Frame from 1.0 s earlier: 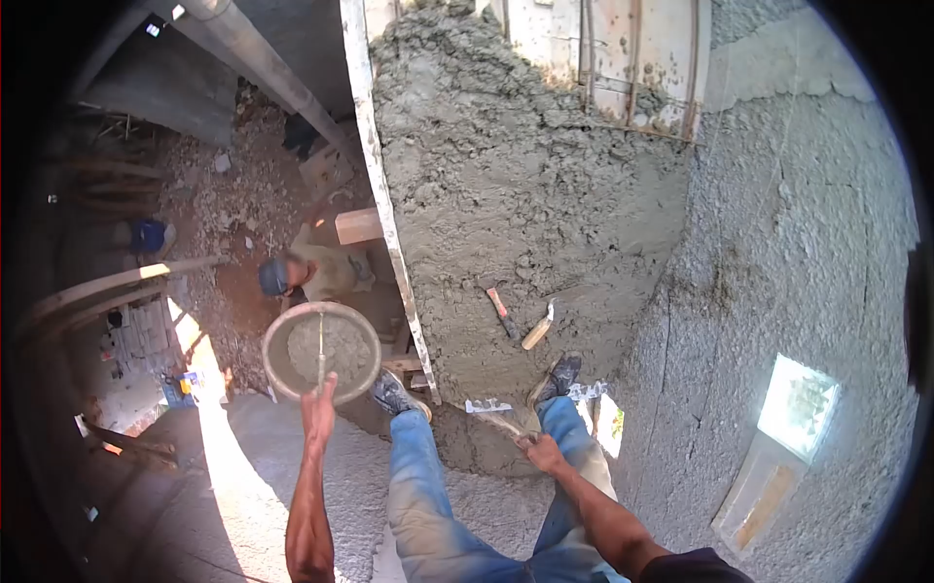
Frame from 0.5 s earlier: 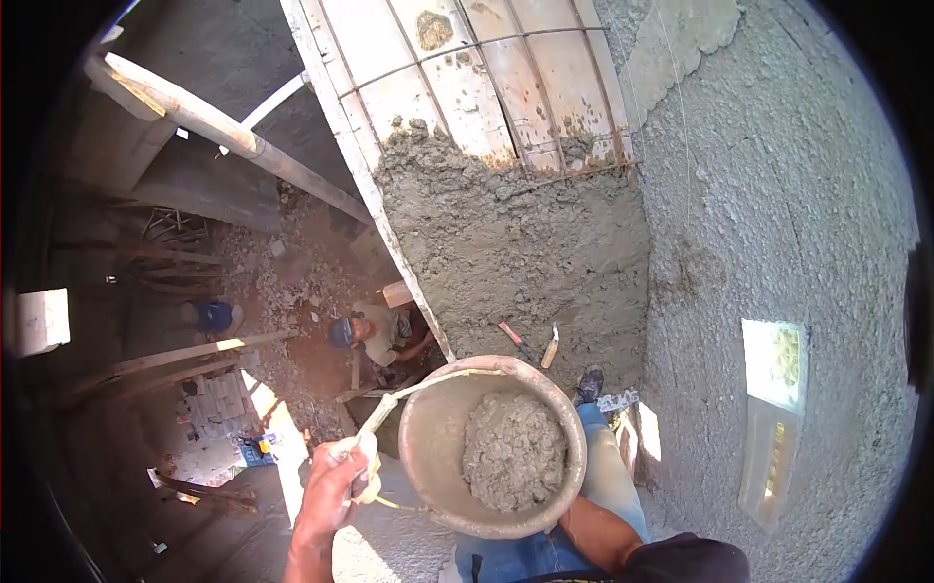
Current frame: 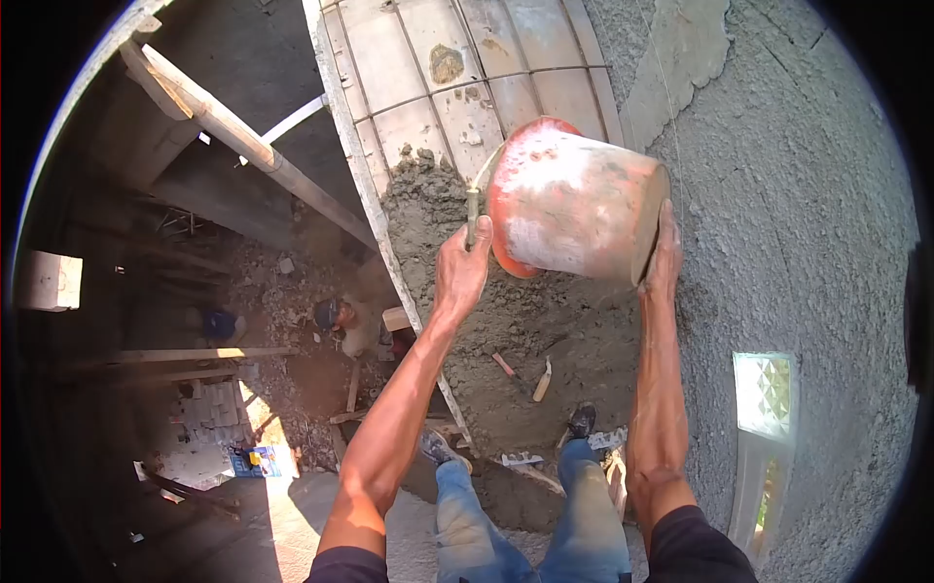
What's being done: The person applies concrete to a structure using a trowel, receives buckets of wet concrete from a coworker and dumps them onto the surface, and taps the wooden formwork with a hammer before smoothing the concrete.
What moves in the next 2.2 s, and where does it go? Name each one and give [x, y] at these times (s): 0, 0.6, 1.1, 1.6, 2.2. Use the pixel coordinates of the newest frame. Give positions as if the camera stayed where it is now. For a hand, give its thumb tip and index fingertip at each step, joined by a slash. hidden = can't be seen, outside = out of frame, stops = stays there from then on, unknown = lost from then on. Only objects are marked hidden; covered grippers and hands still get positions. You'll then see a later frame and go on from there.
orange cement-stained bucket: [576, 201] [560, 123] [616, 267] [296, 419] [299, 376]
left hand: [492, 217]/[481, 228] [519, 178]/[523, 189] [579, 277]/[560, 286] [303, 437]/[282, 420] [427, 466]/[406, 464]
right hand: [668, 207]/[657, 209] [604, 95]/[632, 85] [655, 302]/[648, 288] [576, 457]/[590, 451] [574, 479]/[587, 465]

